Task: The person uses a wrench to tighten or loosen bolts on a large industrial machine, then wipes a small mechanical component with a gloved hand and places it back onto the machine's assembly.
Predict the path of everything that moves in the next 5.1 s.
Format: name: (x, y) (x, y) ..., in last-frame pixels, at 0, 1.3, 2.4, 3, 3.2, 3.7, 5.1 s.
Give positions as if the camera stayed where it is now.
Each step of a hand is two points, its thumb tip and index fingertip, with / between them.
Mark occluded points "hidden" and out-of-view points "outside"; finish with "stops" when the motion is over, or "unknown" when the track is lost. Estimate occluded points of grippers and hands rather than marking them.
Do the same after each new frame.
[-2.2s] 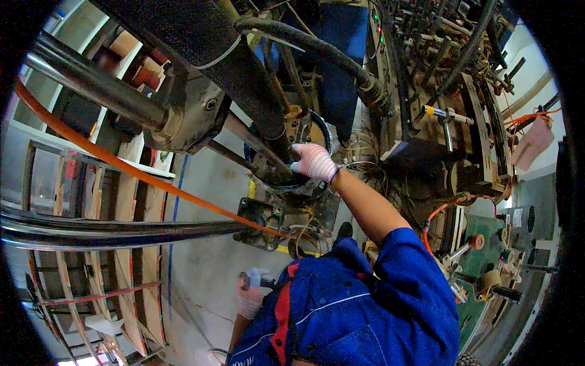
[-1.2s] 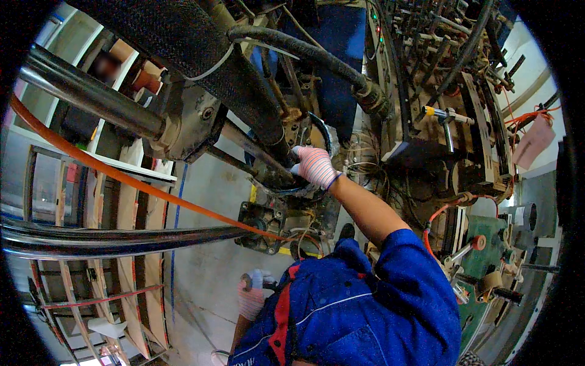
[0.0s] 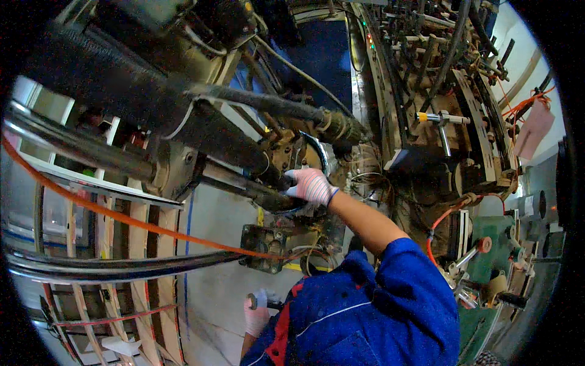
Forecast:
steel open-end wrench: (269, 304) (285, 296) (278, 279) (257, 299) (263, 309) (276, 305) (274, 312)
thick black braided hose: (192, 124) (183, 144) (242, 104) (205, 103) (202, 109) (242, 87) (273, 55)
left hand: (261, 292)/(270, 294) (284, 291)/(288, 288) (272, 269)/(291, 269) (240, 288)/(255, 286) (242, 301)/(254, 296) (264, 302)/(273, 296) (260, 306)/(268, 302)
right hand: (288, 191)/(288, 176) (293, 194)/(290, 183) (285, 285)/(287, 271) (291, 191)/(299, 179) (290, 192)/(297, 180) (295, 188)/(297, 171) (303, 181)/(304, 173)

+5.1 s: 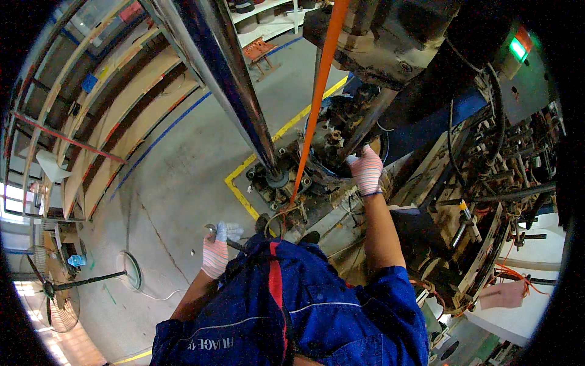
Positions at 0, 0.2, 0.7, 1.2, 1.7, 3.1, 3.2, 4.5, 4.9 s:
steel open-end wrench: (229, 242) (227, 242) (229, 244) (229, 243) (229, 246) (230, 245) (229, 245) (310, 225) (310, 218)
thick black braided hose: (448, 69) (442, 66) (446, 67) (446, 63) (441, 66) (433, 67) (432, 67) (350, 43) (350, 43)
left hand: (221, 226)/(231, 228) (222, 226)/(232, 228) (220, 228)/(232, 229) (222, 227)/(232, 227) (221, 230)/(233, 230) (223, 227)/(235, 230) (224, 228)/(235, 231) (323, 209)/(317, 217) (318, 198)/(316, 209)
right hand: (348, 156)/(355, 150) (345, 156)/(352, 149) (340, 158)/(349, 150) (345, 158)/(356, 150) (348, 158)/(358, 154) (343, 157)/(353, 148) (342, 156)/(351, 146) (415, 298)/(417, 300) (359, 262)/(371, 264)

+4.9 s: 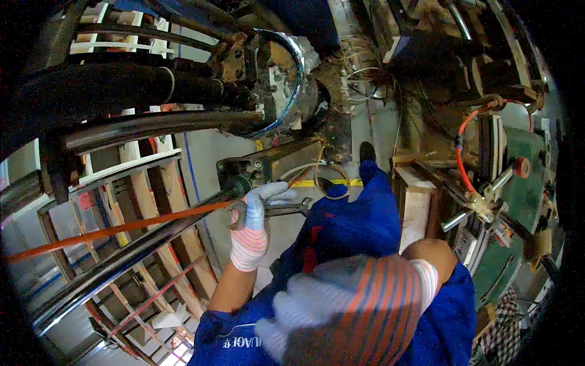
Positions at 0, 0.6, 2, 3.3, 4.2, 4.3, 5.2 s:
steel open-end wrench: (272, 210) (266, 193) (334, 144) (486, 256) (482, 263) (487, 256) (489, 244)
left hand: (249, 198)/(278, 188) (244, 172)/(269, 151) (267, 103)/(244, 114) (243, 90)/(235, 89) (261, 76)/(265, 99) (255, 80)/(255, 96) (240, 69)/(240, 83)
right hand: (325, 238)/(332, 235) (279, 214)/(285, 203) (336, 166)/(347, 166) (477, 261)/(474, 266) (475, 266)/(470, 272) (476, 261)/(471, 267) (478, 253)/(474, 258)

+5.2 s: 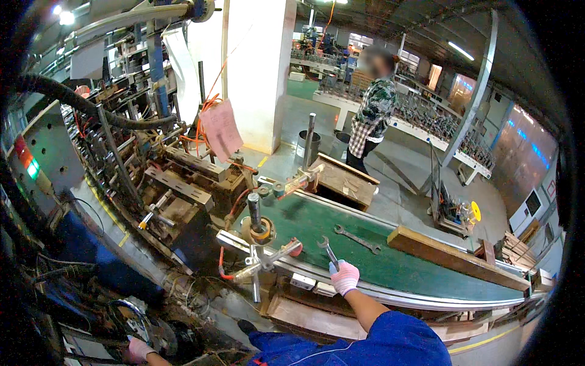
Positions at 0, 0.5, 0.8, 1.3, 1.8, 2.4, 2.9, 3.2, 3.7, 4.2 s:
steel open-end wrench: (332, 255) (338, 257) (342, 261) (340, 258) (352, 255) (353, 253) (352, 253) (355, 252) (212, 358) outside
left hand: (129, 329)/(136, 340) (133, 333)/(136, 341) (137, 330)/(144, 344) (137, 341)/(137, 341) (150, 335)/(149, 339) (142, 338)/(142, 345) (141, 333)/(143, 347) (141, 327)/(147, 340) (205, 355)/(206, 344) outside
right hand: (336, 267)/(342, 270) (338, 268)/(345, 272) (342, 270)/(349, 274) (341, 269)/(347, 273) (350, 263)/(355, 265) (350, 262)/(358, 260) (350, 262)/(358, 263) (351, 260)/(359, 260) (230, 362)/(225, 356) (108, 328)/(97, 314)

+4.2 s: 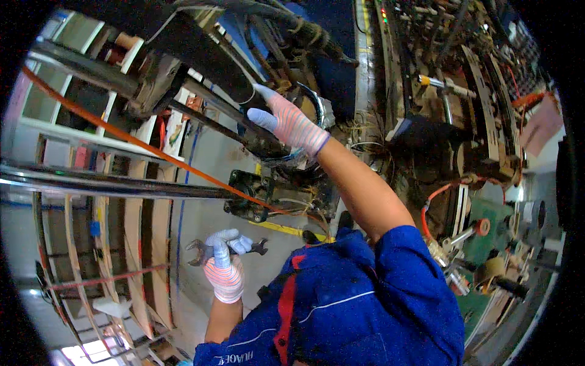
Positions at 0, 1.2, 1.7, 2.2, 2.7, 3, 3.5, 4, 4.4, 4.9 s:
steel open-end wrench: (228, 249) (230, 270) (240, 267) (241, 265) (243, 264) (234, 257) (246, 251) (269, 240) (312, 163) (305, 154)
thick black braided hose: (187, 44) (255, 40) (236, 79) (135, 111) (144, 125) stops
small metal fitting: hidden hidden hidden hidden (269, 171) (286, 192) (302, 160) hidden hidden hidden
left hand: (216, 240)/(232, 234) (217, 262)/(228, 254) (235, 259)/(239, 251) (235, 255)/(243, 251) (237, 256)/(243, 248) (232, 238)/(239, 236) (248, 239)/(256, 238) (266, 231)/(270, 221) (272, 237)/(276, 220) (272, 240)/(274, 227)
right hand: (251, 113)/(255, 85) (259, 77)/(257, 68) (253, 139)/(262, 124) (218, 194)/(225, 153) (267, 185)/(271, 165) (283, 198)/(285, 187) (299, 168)/(302, 161) (284, 244)/(278, 236) (315, 181)/(315, 172) (310, 170)/(312, 161)

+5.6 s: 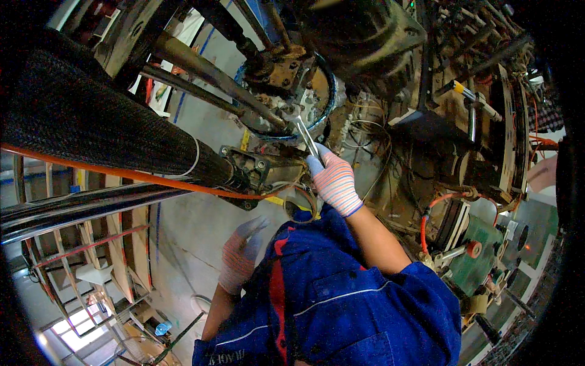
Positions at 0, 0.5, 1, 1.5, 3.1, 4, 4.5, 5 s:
steel open-end wrench: (307, 139) (321, 153) (309, 222) (293, 269) (400, 339) (413, 336) (414, 331) (416, 327)
thick black braided hose: (101, 124) (101, 124) (101, 124) (101, 124) (101, 124) (101, 124) (135, 49) (112, 182)
left hand: (259, 237)/(261, 221) (254, 228)/(257, 211) (267, 219)/(274, 201) (284, 258)/(286, 257) (283, 279)/(299, 266) (266, 217)/(217, 164) (296, 127)/(265, 83) (316, 205)/(283, 138)
right hand: (312, 159)/(313, 148) (329, 180)/(333, 175) (305, 244)/(313, 227) (295, 288)/(303, 273) (388, 343)/(395, 340) (407, 338)/(407, 338) (406, 337)/(406, 337) (407, 331)/(413, 331)

